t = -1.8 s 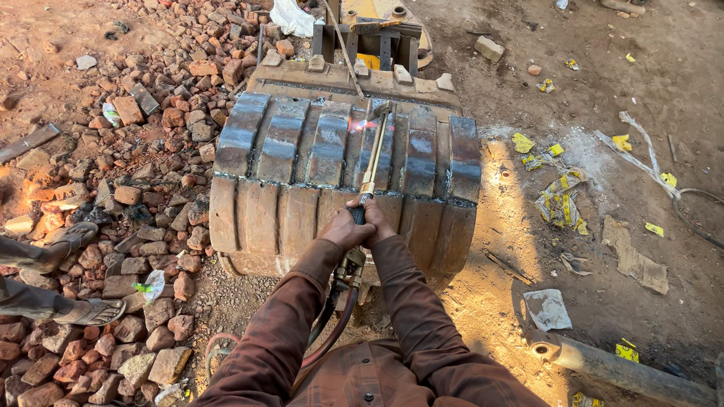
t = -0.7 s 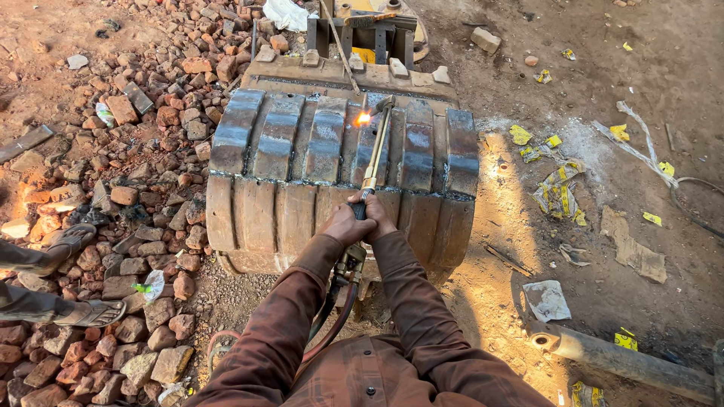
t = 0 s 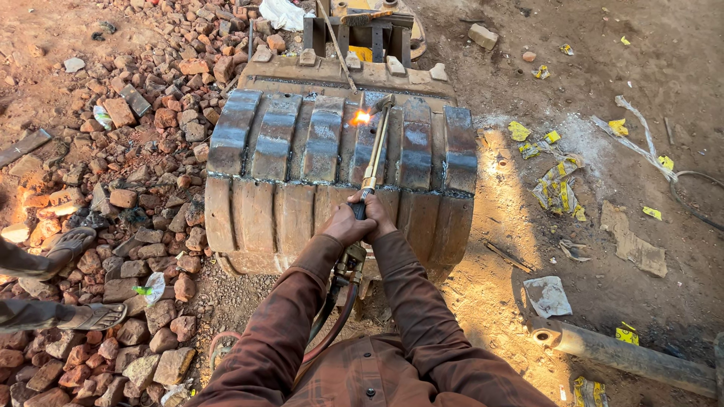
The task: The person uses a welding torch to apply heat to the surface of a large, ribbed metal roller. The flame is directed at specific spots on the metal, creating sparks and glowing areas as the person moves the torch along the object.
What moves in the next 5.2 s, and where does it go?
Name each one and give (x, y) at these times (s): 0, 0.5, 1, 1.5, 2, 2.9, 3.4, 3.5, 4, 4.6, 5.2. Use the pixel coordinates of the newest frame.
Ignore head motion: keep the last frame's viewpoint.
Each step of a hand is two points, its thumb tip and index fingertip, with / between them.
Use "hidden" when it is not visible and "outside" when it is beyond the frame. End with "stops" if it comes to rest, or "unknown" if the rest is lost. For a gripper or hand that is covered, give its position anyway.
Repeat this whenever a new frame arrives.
brass gas torch with hoses: (370, 180) (374, 181) (378, 180) (382, 180) (386, 182) (384, 183) (380, 183) (379, 183) (372, 182) (367, 181) (365, 181)
left hand: (376, 223)/(346, 208) (380, 223)/(348, 208) (384, 223)/(356, 208) (387, 224)/(356, 206) (391, 225)/(360, 206) (388, 229)/(356, 208) (385, 226)/(355, 206) (383, 227)/(354, 207) (380, 226)/(350, 207) (376, 223)/(344, 206) (375, 223)/(342, 207)
right hand: (349, 194)/(349, 194) (355, 195)/(356, 193) (357, 193)/(358, 193) (362, 194)/(360, 194) (365, 195)/(364, 195) (364, 197)/(363, 197) (359, 195)/(358, 196) (359, 195)/(357, 195) (353, 195)/(353, 195) (347, 194)/(348, 195) (345, 194)/(346, 195)

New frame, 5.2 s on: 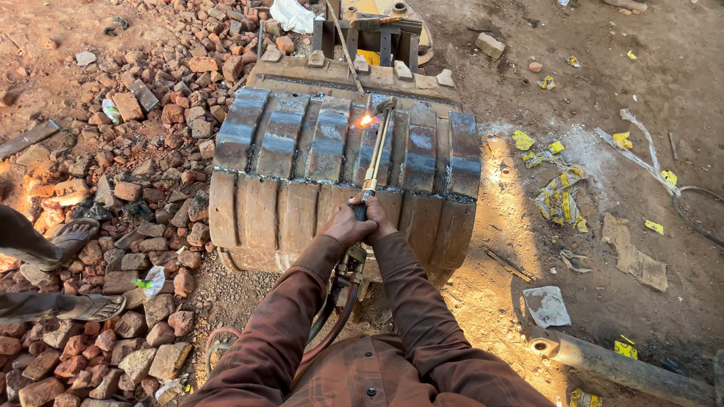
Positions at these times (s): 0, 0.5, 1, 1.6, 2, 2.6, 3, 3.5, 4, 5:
brass gas torch with hoses: (370, 182) (374, 181) (381, 184) (389, 186) (391, 188) (388, 191) (384, 190) (377, 189) stops
left hand: (378, 224)/(346, 208) (380, 225)/(350, 208) (386, 226)/(356, 209) (393, 232)/(365, 209) (393, 232)/(360, 209) (394, 236)/(363, 212) (391, 233)/(360, 210) (383, 233)/(351, 211) stops
right hand: (350, 195)/(350, 195) (355, 194)/(355, 194) (360, 196)/(361, 196) (368, 197)/(368, 198) (370, 198)/(368, 201) (369, 202)/(369, 204) (365, 201)/(362, 202) (357, 200)/(357, 199) stops

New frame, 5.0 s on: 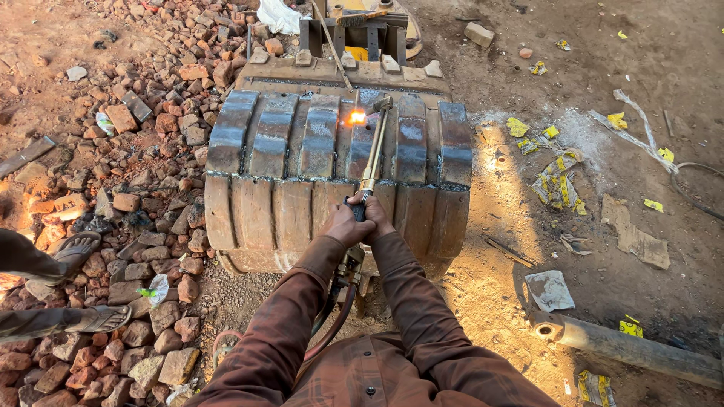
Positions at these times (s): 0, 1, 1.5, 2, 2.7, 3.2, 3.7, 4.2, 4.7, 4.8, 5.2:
brass gas torch with hoses: (368, 181) (377, 183) (381, 185) (384, 183) (382, 182) (377, 182) (372, 181) (367, 180) stops
right hand: (348, 194)/(346, 194) (357, 196)/(353, 196) (362, 195)/(359, 197) (364, 193)/(364, 195) (362, 193)/(363, 193) (357, 194)/(357, 193) (352, 192)/(353, 191) (348, 192)/(347, 191) (343, 191)/(341, 191) stops

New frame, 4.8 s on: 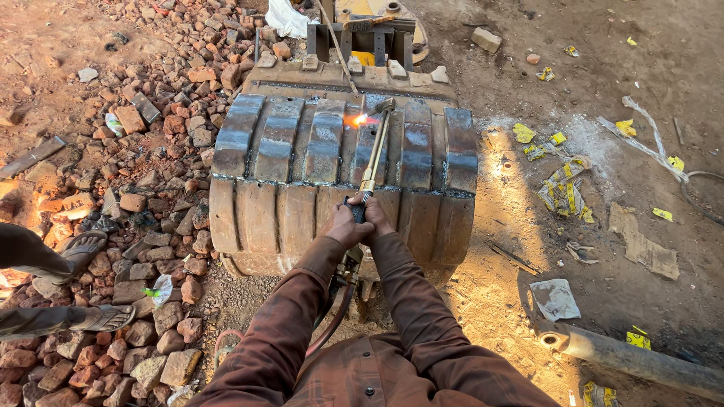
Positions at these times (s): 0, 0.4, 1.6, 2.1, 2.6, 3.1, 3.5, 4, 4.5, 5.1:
brass gas torch with hoses: (368, 183) (368, 183) (377, 184) (380, 185) (386, 187) stops
left hand: (374, 228)/(343, 205) (374, 227)/(343, 205) (381, 228)/(354, 206) (384, 230)/(357, 211) (388, 232)/(362, 213) stops
right hand: (348, 196)/(344, 196) (350, 196)/(346, 195) (357, 196)/(356, 194) (360, 197)/(357, 196) (365, 199)/(362, 198) (367, 197)/(367, 195) (367, 197)/(369, 194) (369, 197)/(369, 194) (366, 197)/(365, 195) (367, 199)/(360, 198)

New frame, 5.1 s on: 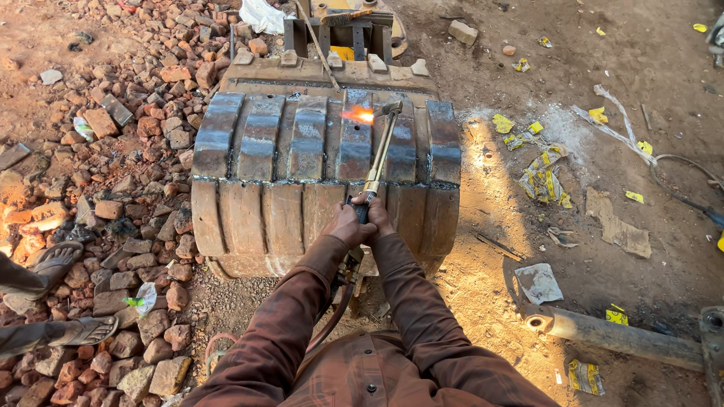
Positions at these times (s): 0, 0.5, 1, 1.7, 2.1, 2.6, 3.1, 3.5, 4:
brass gas torch with hoses: (371, 184) (368, 185) (366, 184) (359, 183) stops
left hand: (375, 230)/(344, 205) (373, 230)/(338, 204) (372, 228)/(338, 205) (365, 227)/(339, 208) (364, 227)/(332, 209) (362, 228)/(328, 206) (362, 227)/(331, 209) (363, 225)/(326, 201) (364, 227)/(333, 209)
right hand: (352, 195)/(345, 195) (350, 197)/(348, 196) (348, 197)/(341, 196) (341, 196)/(337, 195) stops

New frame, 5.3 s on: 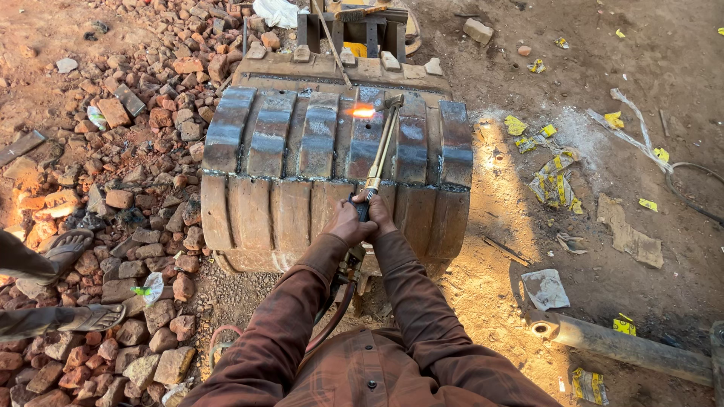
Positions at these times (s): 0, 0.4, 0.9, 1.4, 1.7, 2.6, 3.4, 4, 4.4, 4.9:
right hand: (353, 195)/(349, 192) (355, 194)/(353, 191) (357, 194)/(359, 190) (360, 194)/(363, 190) (361, 194)/(364, 189) (361, 195)/(362, 190) (354, 194)/(351, 191) (345, 193)/(344, 192) (343, 196)/(336, 196) (346, 197)/(343, 196)

